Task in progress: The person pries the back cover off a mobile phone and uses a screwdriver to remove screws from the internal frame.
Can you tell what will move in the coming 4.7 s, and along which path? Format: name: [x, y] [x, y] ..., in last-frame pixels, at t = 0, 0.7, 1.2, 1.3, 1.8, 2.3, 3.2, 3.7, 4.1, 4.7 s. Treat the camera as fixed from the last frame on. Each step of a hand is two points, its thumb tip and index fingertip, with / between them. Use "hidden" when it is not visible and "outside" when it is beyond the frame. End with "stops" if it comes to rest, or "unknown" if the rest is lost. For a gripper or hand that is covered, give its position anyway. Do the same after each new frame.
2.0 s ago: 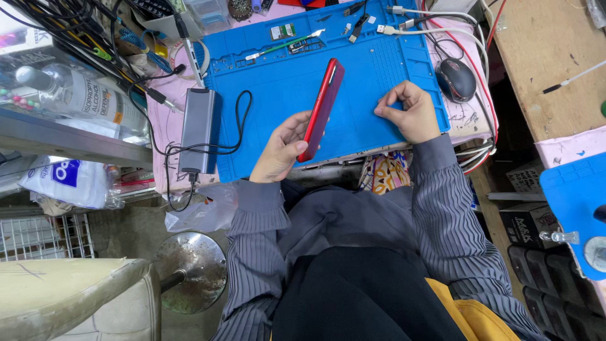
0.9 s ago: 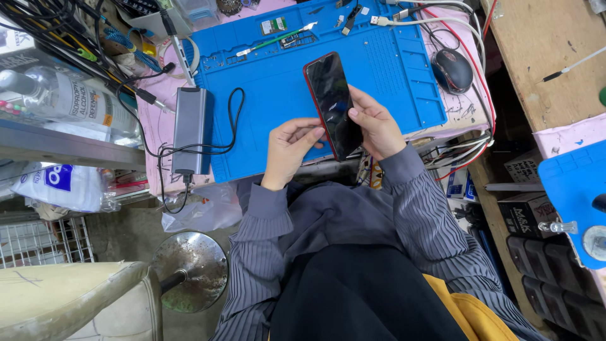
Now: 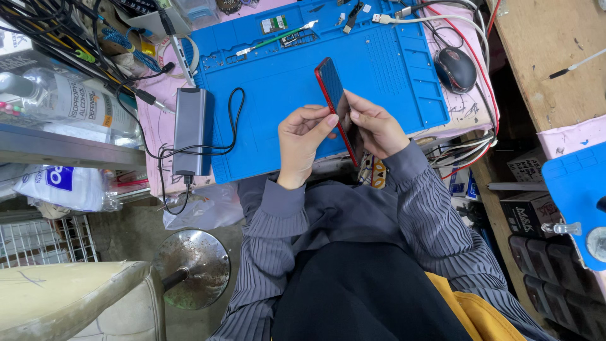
red smartphone: [339, 112] [335, 82] [295, 121] [297, 120] [312, 129] [310, 130] [304, 114] [300, 103] [294, 99] [294, 100]
thin white ejector rod with black tips: [580, 63] [580, 63] [591, 42] [579, 44] [493, 102] [496, 108] [578, 60] stops
left hand: [332, 120]/[328, 113] [323, 117]/[314, 94] [266, 107]/[276, 89] [264, 107]/[279, 90] [275, 109]/[291, 97] [278, 115]/[286, 95] [272, 95]/[276, 75] [275, 83]/[278, 67] [277, 81]/[278, 73] [278, 81]/[278, 72]
right hand: [354, 114]/[340, 91] [381, 107]/[398, 76] [545, 63]/[541, 61] [522, 71]/[518, 74] [386, 149]/[391, 134] [381, 149]/[386, 137] [492, 85]/[501, 59] [367, 118]/[359, 107] [332, 113]/[333, 116] [335, 121]/[332, 124]

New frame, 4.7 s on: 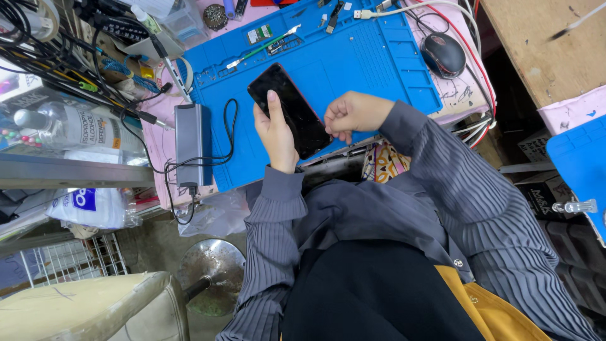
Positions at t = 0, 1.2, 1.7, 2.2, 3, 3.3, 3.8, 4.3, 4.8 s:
red smartphone: [289, 111] [286, 114] [284, 108] [290, 95] [293, 97] [297, 102] [296, 103] [293, 101] [291, 99]
left hand: [271, 95]/[270, 86] [265, 98]/[265, 88] [280, 103]/[255, 92] [314, 115]/[267, 78] [314, 115]/[269, 77] [314, 119]/[277, 76] [313, 121]/[274, 83] [314, 120]/[269, 84] [314, 118]/[266, 84]
right hand: [332, 128]/[329, 131] [340, 102]/[334, 98] [319, 133]/[311, 116] [322, 129]/[315, 121] [323, 132]/[314, 96] [325, 126]/[315, 92] [331, 130]/[327, 130] [330, 140]/[326, 135] [329, 148]/[324, 131]

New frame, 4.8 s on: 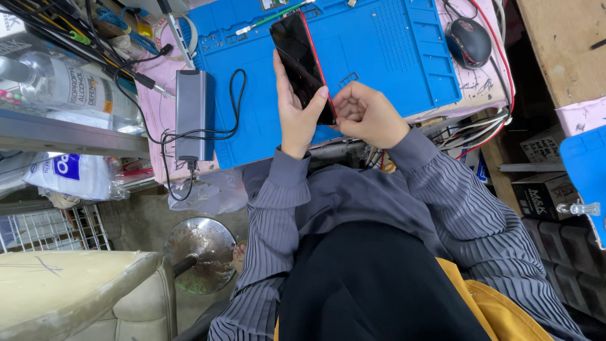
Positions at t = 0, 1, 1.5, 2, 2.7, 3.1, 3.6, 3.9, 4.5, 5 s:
left hand: [326, 91]/[278, 49] [328, 93]/[284, 46] [330, 90]/[283, 42] [327, 89]/[283, 43] [330, 102]/[275, 45] [324, 102]/[278, 44] [332, 96]/[279, 46] [329, 93]/[277, 45] [323, 97]/[276, 48] [331, 104]/[286, 48]
right hand: [338, 124]/[335, 106] [336, 111]/[329, 92] [335, 106]/[332, 94] [334, 102]/[327, 87] [340, 115]/[329, 93] [349, 114]/[343, 108] [337, 117]/[333, 95] [336, 115]/[333, 92] [333, 99]/[326, 82] [336, 101]/[329, 78]

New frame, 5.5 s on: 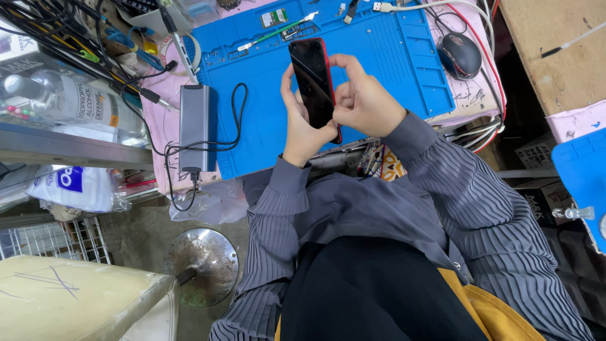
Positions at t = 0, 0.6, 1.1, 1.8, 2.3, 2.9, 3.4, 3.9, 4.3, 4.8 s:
red smartphone: [314, 89] [306, 81] [311, 82] [313, 78] [317, 72] [314, 73] [313, 75] [324, 74] [297, 79] [300, 77]
left hand: [337, 120]/[292, 65] [327, 112]/[282, 62] [332, 118]/[288, 58] [339, 123]/[291, 61] [336, 122]/[296, 58] [332, 120]/[293, 58] [333, 123]/[288, 58] [334, 125]/[298, 54] [316, 125]/[279, 65] [313, 115]/[281, 63]
right hand: [337, 113]/[329, 67] [337, 133]/[322, 100] [344, 135]/[326, 100] [338, 131]/[324, 102] [332, 133]/[327, 90] [337, 135]/[323, 91] [339, 134]/[323, 87] [344, 133]/[330, 84] [352, 200]/[339, 194] [351, 162]/[349, 154]

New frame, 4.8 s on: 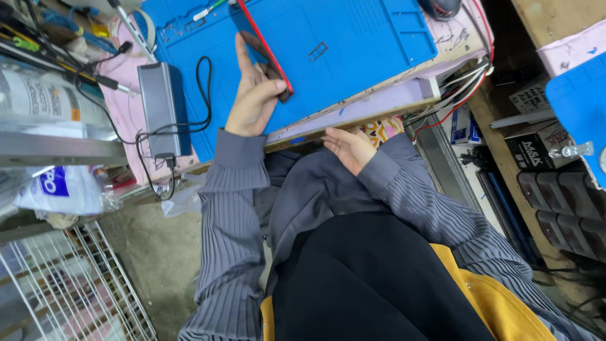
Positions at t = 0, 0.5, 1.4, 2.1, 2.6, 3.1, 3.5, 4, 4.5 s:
red smartphone: [261, 47] [278, 52] [263, 56] [269, 57] [265, 51] [259, 33] [259, 36] [264, 50] [264, 50]
wooden drawer with pale lining: [331, 125] [345, 139] [319, 123] stops
left hand: [282, 86]/[239, 34] [288, 96]/[256, 35] [293, 92]/[237, 44] [303, 101]/[236, 42] [302, 99]/[233, 37] [290, 82]/[246, 28] [286, 82]/[245, 28] [290, 95]/[245, 42] [292, 94]/[243, 41]
right hand: [332, 131]/[329, 124] [349, 150]/[344, 148] [332, 145]/[325, 144] [315, 106]/[297, 90] [302, 107]/[292, 90] [329, 106]/[325, 79] outside outside outside

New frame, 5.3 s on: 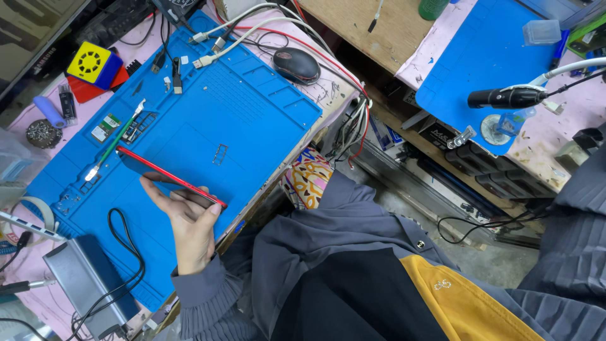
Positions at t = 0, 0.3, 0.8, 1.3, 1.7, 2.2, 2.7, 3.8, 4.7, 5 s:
red smartphone: [171, 178] [177, 180] [179, 178] [176, 191] [185, 192] [183, 198] [176, 198] [179, 193] [187, 194] [197, 190]
left hand: [219, 205]/[146, 177] [224, 205]/[151, 176] [225, 203]/[145, 180] [226, 210]/[146, 190] [229, 210]/[152, 190] [237, 220]/[152, 197] [232, 215]/[142, 199] [236, 208]/[138, 196] [241, 213]/[144, 189] [245, 216]/[151, 186]
right hand: [434, 135]/[440, 118] [443, 127]/[451, 108] [329, 181]/[326, 170] [237, 207]/[208, 188] [239, 208]/[210, 184] [236, 208]/[208, 191] [243, 213]/[210, 198] [230, 207]/[204, 188] [212, 186]/[153, 145] [205, 161]/[170, 146]

